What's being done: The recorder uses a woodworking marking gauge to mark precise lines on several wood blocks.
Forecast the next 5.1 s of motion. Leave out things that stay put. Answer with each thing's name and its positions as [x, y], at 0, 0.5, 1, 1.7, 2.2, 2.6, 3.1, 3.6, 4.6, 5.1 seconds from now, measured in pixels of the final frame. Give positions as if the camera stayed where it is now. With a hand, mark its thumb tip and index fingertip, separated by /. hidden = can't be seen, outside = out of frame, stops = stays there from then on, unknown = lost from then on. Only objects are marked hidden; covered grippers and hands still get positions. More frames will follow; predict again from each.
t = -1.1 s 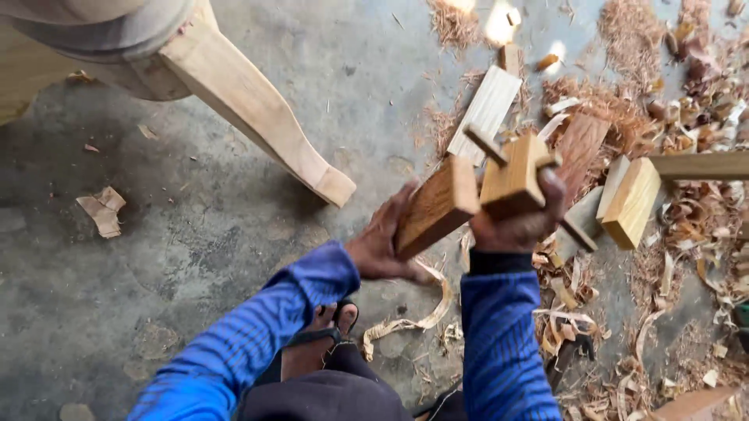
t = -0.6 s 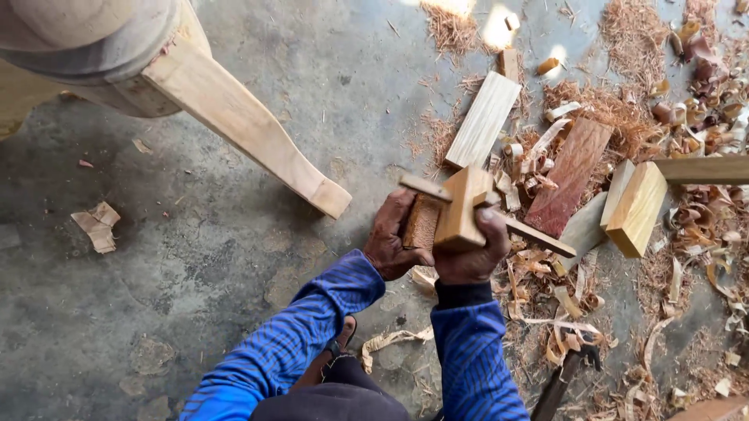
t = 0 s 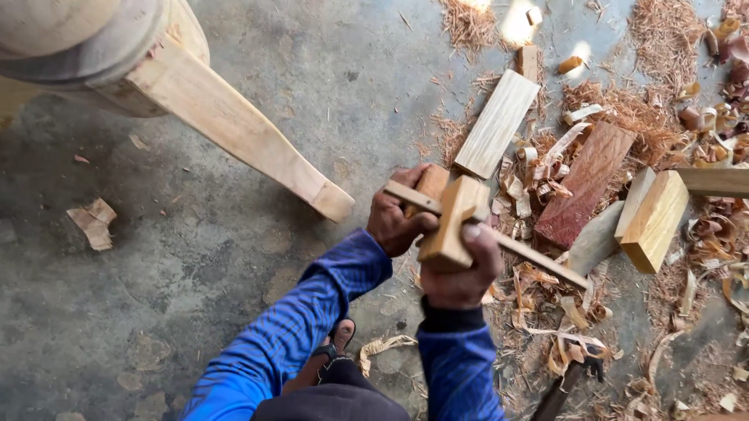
wooden marking gauge: [455, 223] [490, 189] [432, 237] [440, 232] [434, 258] [444, 221] [443, 214] [424, 238] [438, 196] [441, 215]
orange-brown wood block: [428, 191] [431, 229] [404, 202] [413, 213] [419, 202] [416, 212] [413, 222] [406, 221] [401, 227] [418, 211]
left hand: [439, 235]/[427, 173] [441, 256]/[437, 192] [402, 252]/[400, 210] [406, 263]/[400, 221] [411, 255]/[411, 231] [409, 260]/[402, 222] [403, 268]/[398, 225] [405, 293]/[395, 215] [390, 291]/[387, 213] [413, 275]/[406, 212]
right hand: [482, 228]/[470, 195] [515, 180]/[502, 159] [452, 232]/[430, 210] [453, 230]/[436, 211] [454, 249]/[441, 223] [454, 227]/[439, 206] [456, 205]/[440, 192] [436, 234]/[428, 206] [450, 188]/[438, 177] [451, 207]/[446, 184]

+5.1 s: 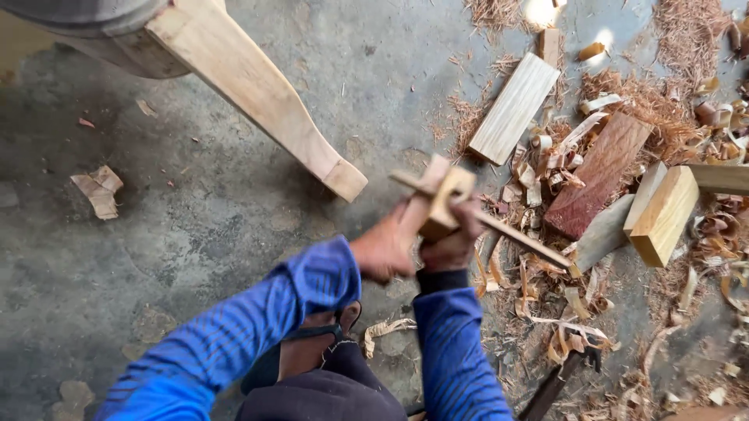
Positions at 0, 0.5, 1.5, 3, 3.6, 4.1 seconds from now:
wooden marking gauge: [446, 202] [516, 153] [482, 199] [487, 175] [505, 218] [436, 260]
orange-brown wood block: [423, 196] [431, 212] [441, 198] [444, 181] [409, 241] [401, 255]
left hand: [414, 262]/[410, 197] [407, 291]/[414, 202] [454, 227]/[454, 163] [448, 211]/[455, 160] [402, 287]/[398, 218] [403, 308]/[389, 242]
right hand: [457, 195]/[452, 171] [540, 146]/[526, 128] [498, 212]/[473, 169] [497, 191]/[482, 153] [537, 217]/[519, 182] [462, 255]/[448, 231]

